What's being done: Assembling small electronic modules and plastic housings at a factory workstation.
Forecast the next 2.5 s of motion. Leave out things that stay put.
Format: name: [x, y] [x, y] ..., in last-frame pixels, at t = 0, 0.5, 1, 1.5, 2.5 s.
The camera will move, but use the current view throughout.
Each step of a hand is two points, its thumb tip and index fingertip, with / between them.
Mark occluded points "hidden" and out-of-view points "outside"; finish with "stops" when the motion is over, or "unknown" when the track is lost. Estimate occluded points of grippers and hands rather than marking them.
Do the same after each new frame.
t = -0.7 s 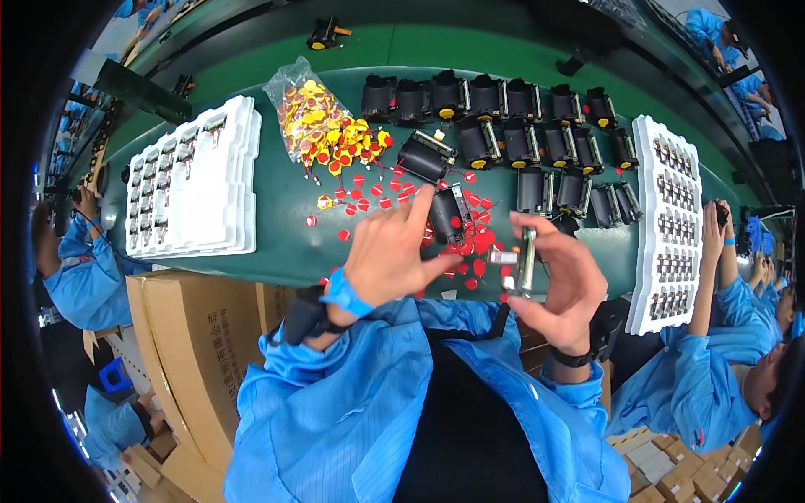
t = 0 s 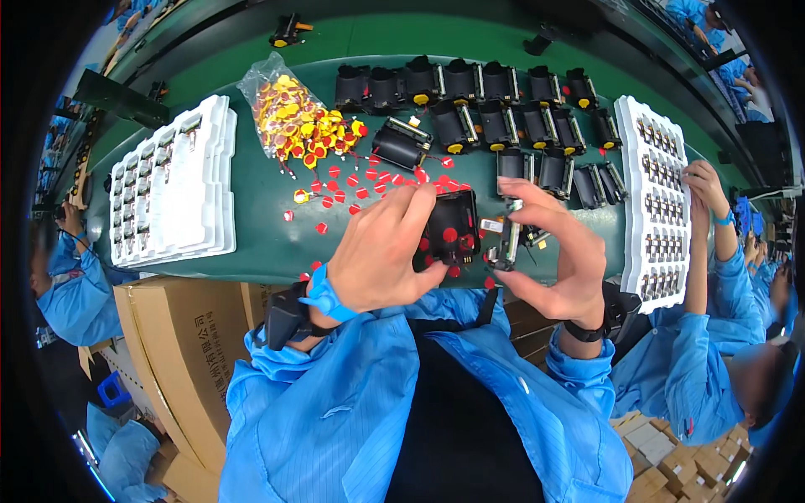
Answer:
black plastic housing: [449, 226] [457, 250] [452, 250] [454, 255] [440, 251]
metal printer module with ribbon cable: [508, 235] [499, 252] [492, 246] [494, 245] [471, 247]
left hand: [435, 261]/[433, 188] [428, 286]/[446, 222] [431, 285]/[446, 223] [432, 288]/[449, 215] [434, 293]/[423, 205]
right hand: [509, 270]/[515, 216] [511, 290]/[500, 244] [504, 283]/[493, 235] [502, 282]/[496, 226] [463, 301]/[502, 206]

